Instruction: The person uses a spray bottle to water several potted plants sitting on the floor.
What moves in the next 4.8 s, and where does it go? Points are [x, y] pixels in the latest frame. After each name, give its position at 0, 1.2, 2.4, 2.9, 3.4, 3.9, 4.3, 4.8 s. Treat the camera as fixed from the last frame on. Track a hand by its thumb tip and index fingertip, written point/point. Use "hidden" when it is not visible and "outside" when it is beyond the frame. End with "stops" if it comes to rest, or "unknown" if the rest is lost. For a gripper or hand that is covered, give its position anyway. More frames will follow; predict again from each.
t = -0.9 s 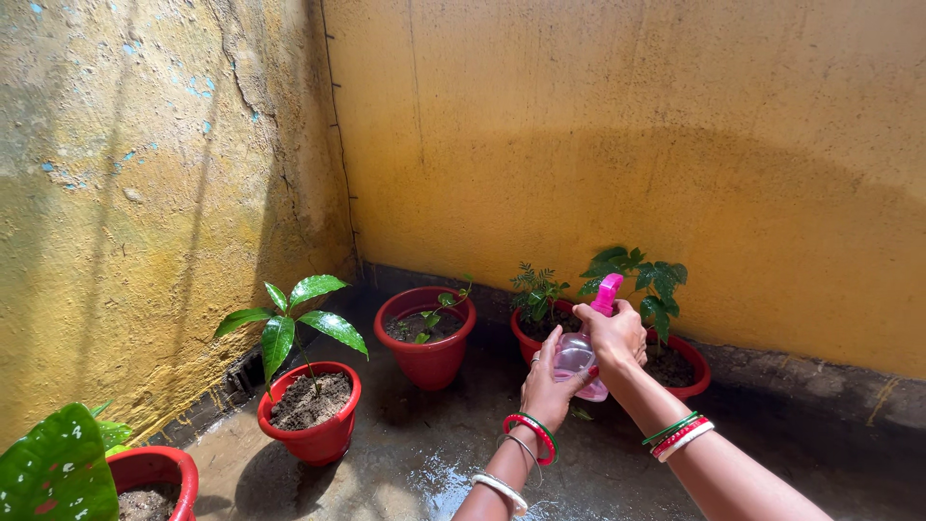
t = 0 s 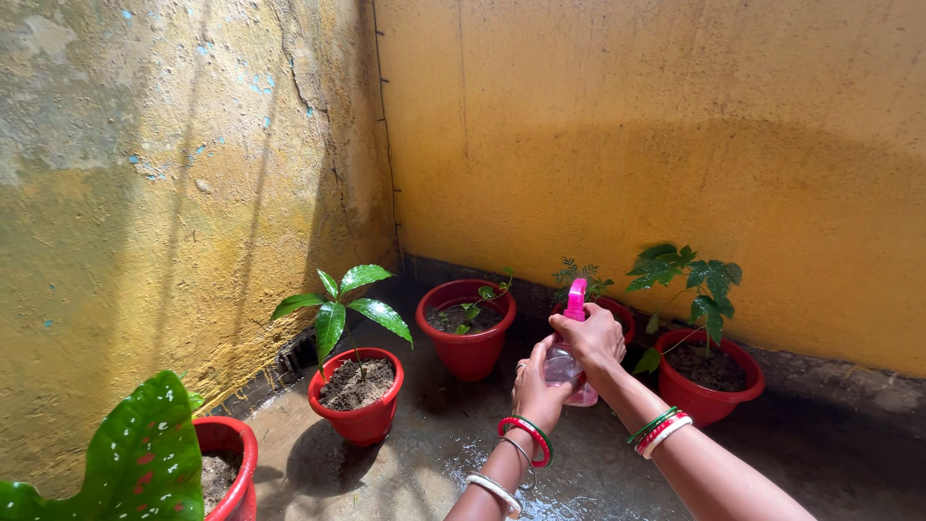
clear spray bottle with pink nozzle: [570, 350] [478, 350] [464, 358] [422, 374] [388, 393] [377, 399] [368, 405] [347, 447]
left hand: [580, 383]/[550, 335] [500, 385]/[462, 348] [485, 389]/[444, 352] [443, 413]/[403, 369] [416, 432]/[369, 392] [403, 441]/[358, 399] [413, 436]/[345, 401] [408, 454]/[321, 463]
right hand: [553, 319]/[571, 319] [452, 328]/[470, 319] [439, 336]/[456, 326] [384, 362]/[395, 341] [345, 382]/[363, 366] [332, 391]/[344, 369] [321, 405]/[330, 371] [294, 473]/[296, 433]

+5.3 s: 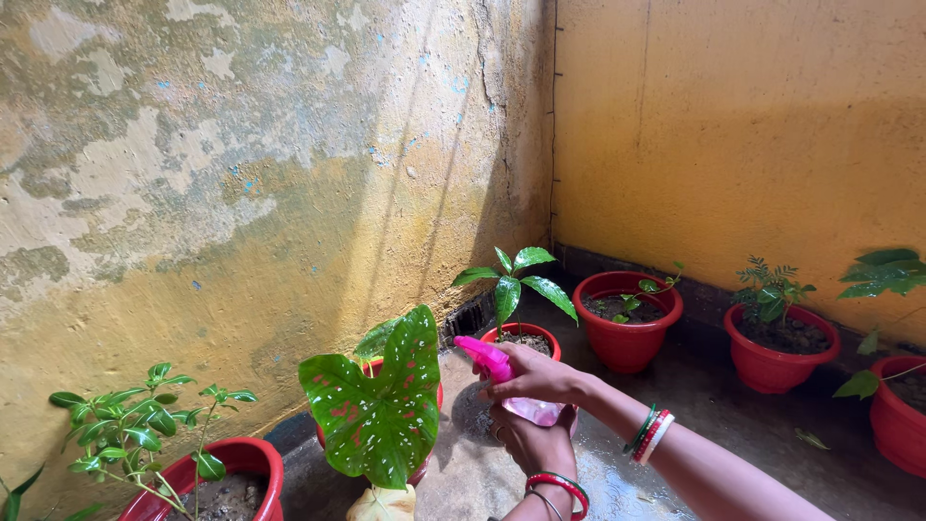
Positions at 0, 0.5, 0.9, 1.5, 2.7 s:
clear spray bottle with pink nozzle: [518, 389] [542, 404] [548, 417] [557, 425] [383, 385]
left hand: [574, 406]/[500, 399] [606, 414]/[511, 401] [615, 435]/[520, 417] [599, 409]/[515, 392] [442, 403]/[351, 386]
right hand: [485, 397]/[481, 370] [508, 412]/[483, 365] [514, 426]/[481, 388] [528, 438]/[500, 413] [341, 370]/[338, 343]

